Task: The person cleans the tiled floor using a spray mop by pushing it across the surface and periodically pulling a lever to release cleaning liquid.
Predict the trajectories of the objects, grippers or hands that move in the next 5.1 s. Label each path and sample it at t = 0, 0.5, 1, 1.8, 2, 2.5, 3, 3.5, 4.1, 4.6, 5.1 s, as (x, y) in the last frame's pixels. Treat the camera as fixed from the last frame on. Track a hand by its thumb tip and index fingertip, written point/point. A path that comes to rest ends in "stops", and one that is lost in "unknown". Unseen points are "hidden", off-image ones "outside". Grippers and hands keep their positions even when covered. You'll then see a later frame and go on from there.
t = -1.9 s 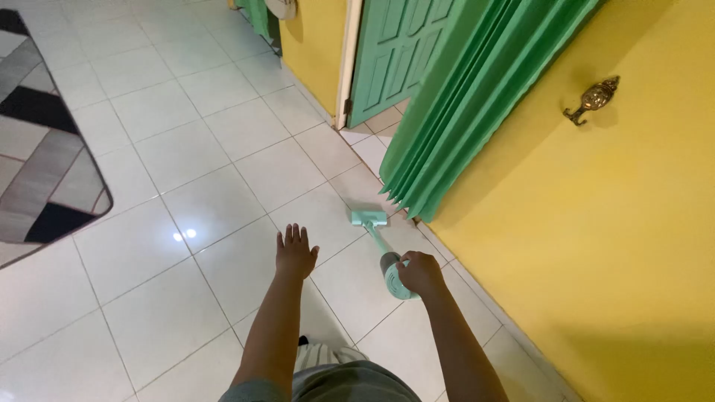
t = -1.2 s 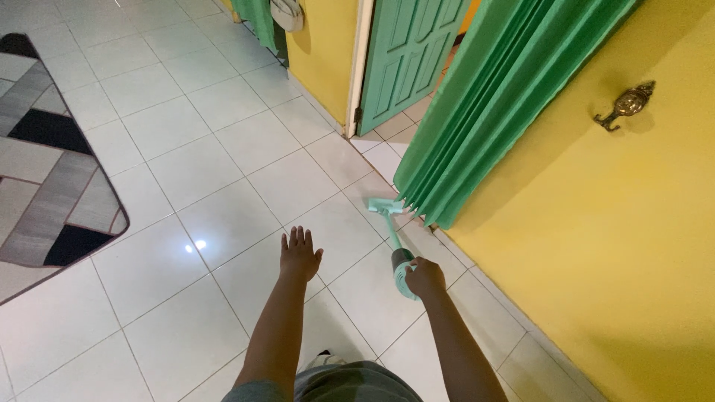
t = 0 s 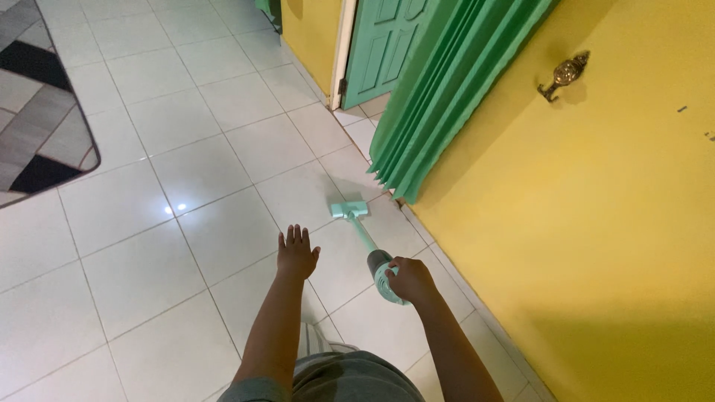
mint green spray mop: (372, 248) (374, 271) (370, 263) (353, 237) (349, 237) (344, 247) (351, 259) (380, 314) (376, 291) (362, 263) (345, 243)
left hand: (318, 248)/(304, 229) (319, 261)/(305, 241) (311, 257)/(297, 237) (289, 245)/(274, 225) (289, 242)/(274, 222) (273, 252)/(259, 233) (287, 260)/(271, 240) (323, 298)/(306, 276) (318, 298)/(301, 277) (305, 287)/(287, 266) (284, 266)/(266, 247)
right hand: (387, 272)/(392, 267) (394, 287)/(400, 281) (391, 273)/(395, 271) (364, 256)/(370, 252) (359, 257)/(365, 252) (351, 272)/(359, 266) (364, 284)/(371, 278) (406, 337)/(407, 328) (400, 310)/(402, 302) (381, 284)/(384, 278) (362, 262)/(366, 257)

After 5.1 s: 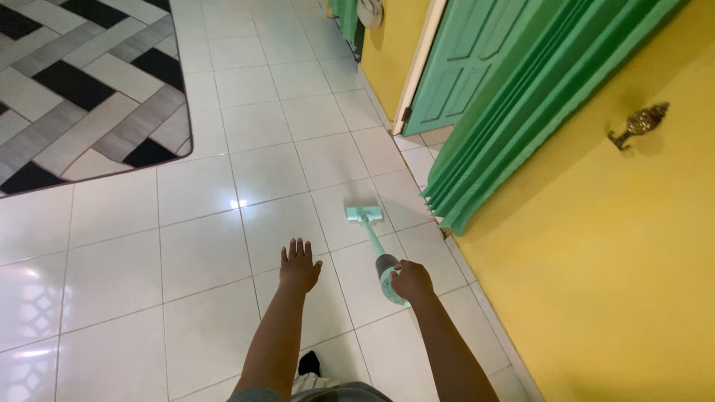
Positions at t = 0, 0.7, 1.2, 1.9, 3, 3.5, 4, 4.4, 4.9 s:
mint green spray mop: (380, 252) (373, 217) (378, 206) (375, 208) (384, 217) (375, 205) (376, 204) (375, 219) (367, 217)
left hand: (319, 262)/(307, 241) (300, 225)/(286, 207) (302, 215)/(286, 200) (301, 216)/(283, 202) (325, 237)/(306, 224) (320, 235)/(299, 223) (321, 227)/(301, 216) (326, 218)/(308, 205) (318, 225)/(300, 211)
right hand: (393, 274)/(398, 270) (380, 234)/(385, 231) (387, 222)/(392, 219) (385, 216)/(390, 215) (402, 224)/(403, 226) (391, 221)/(393, 219) (391, 218)/(393, 217) (391, 223)/(392, 223) (386, 219)/(388, 218)

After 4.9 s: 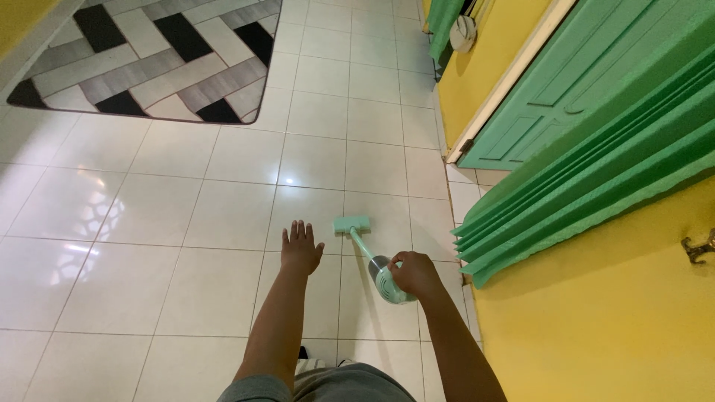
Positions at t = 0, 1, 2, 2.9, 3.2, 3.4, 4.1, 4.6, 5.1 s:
mint green spray mop: (371, 257) (372, 264) (347, 259) (319, 209) (310, 192) (310, 181) (323, 136) (333, 111) (315, 78)
left hand: (322, 245)/(309, 224) (320, 261)/(304, 242) (301, 272)/(282, 254) (267, 227)/(249, 212) (260, 213)/(242, 200) (258, 203)/(239, 190) (278, 154)/(258, 146) (294, 128)/(273, 121) (275, 97)/(257, 90)
right hand: (390, 266)/(394, 266) (388, 282)/(390, 281) (365, 282)/(367, 280) (333, 233)/(335, 233) (324, 214)/(326, 213) (322, 203)/(324, 202) (338, 153)/(339, 152) (352, 125)/(353, 124) (334, 91)/(335, 93)

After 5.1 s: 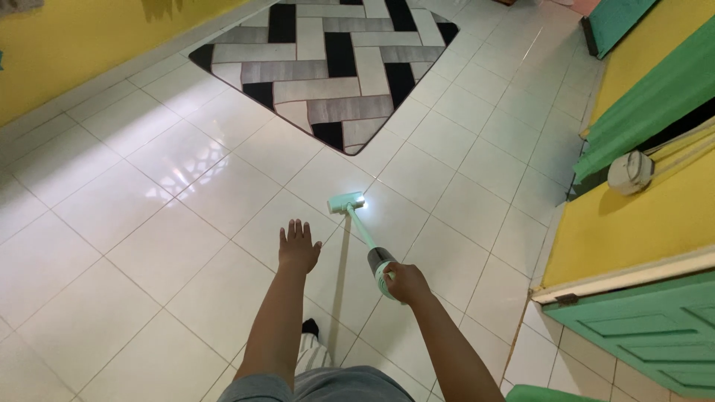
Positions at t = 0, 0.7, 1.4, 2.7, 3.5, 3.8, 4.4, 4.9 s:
mint green spray mop: (372, 247) (352, 186) (364, 136) (358, 94) (339, 74) (339, 60) (334, 55) (323, 47)
left hand: (319, 242)/(305, 222) (308, 187)/(297, 171) (326, 147)/(313, 135) (324, 103)/(309, 94) (304, 91)/(289, 82) (306, 81)/(289, 75) (311, 67)/(293, 62) (301, 62)/(283, 58)
right hand: (385, 275)/(386, 274) (366, 210)/(367, 211) (380, 154)/(380, 155) (377, 108)/(375, 109) (358, 88)/(357, 90) (359, 72)/(357, 73) (352, 62)/(351, 63) (340, 54)/(339, 54)

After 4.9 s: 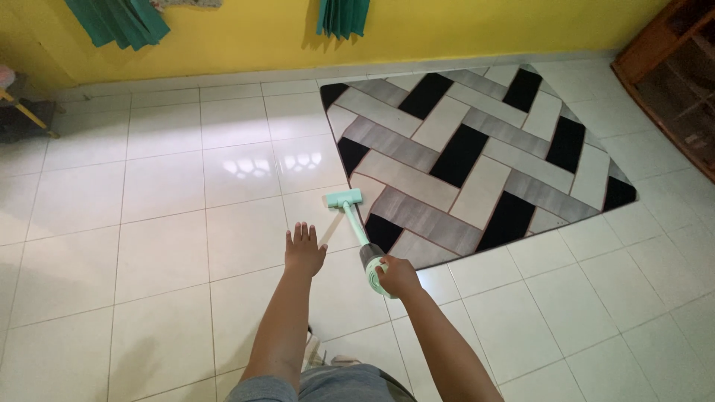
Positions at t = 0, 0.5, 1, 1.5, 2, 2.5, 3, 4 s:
mint green spray mop: (365, 243) (364, 214) (365, 181) (368, 163) (377, 152) (366, 156) (361, 161) (359, 144)
left hand: (324, 245)/(311, 225) (327, 212)/(314, 194) (324, 182)/(312, 165) (330, 170)/(315, 154) (343, 159)/(327, 145) (333, 169)/(315, 155) (324, 173)/(307, 159) (315, 169)/(298, 155)
right hand: (377, 268)/(382, 262) (377, 235)/(381, 230) (383, 199)/(385, 196) (378, 169)/(381, 167) (392, 159)/(393, 158) (378, 172)/(378, 171) (372, 177)/(372, 177) (369, 162)/(369, 162)

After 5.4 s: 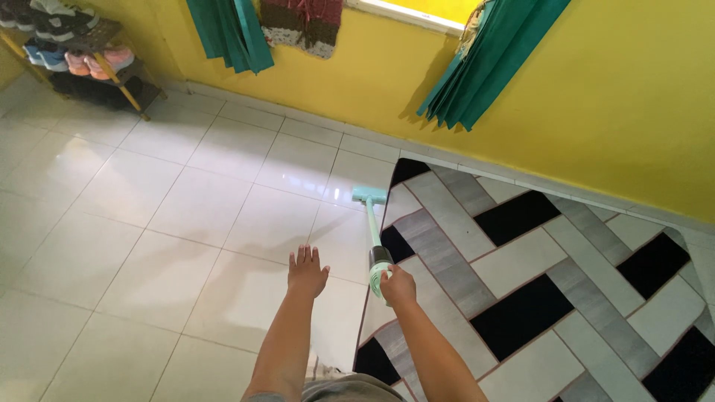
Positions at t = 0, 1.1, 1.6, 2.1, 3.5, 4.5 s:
mint green spray mop: (377, 243) (334, 184) (341, 161) (344, 155) (335, 170) (349, 149)
left hand: (326, 267)/(314, 247) (288, 192)/(282, 175) unknown
right hand: (384, 272)/(390, 268) (335, 208)/(343, 208) (341, 182)/(349, 182) (346, 172)/(353, 174) (332, 191)/(339, 192) (353, 171)/(358, 170)

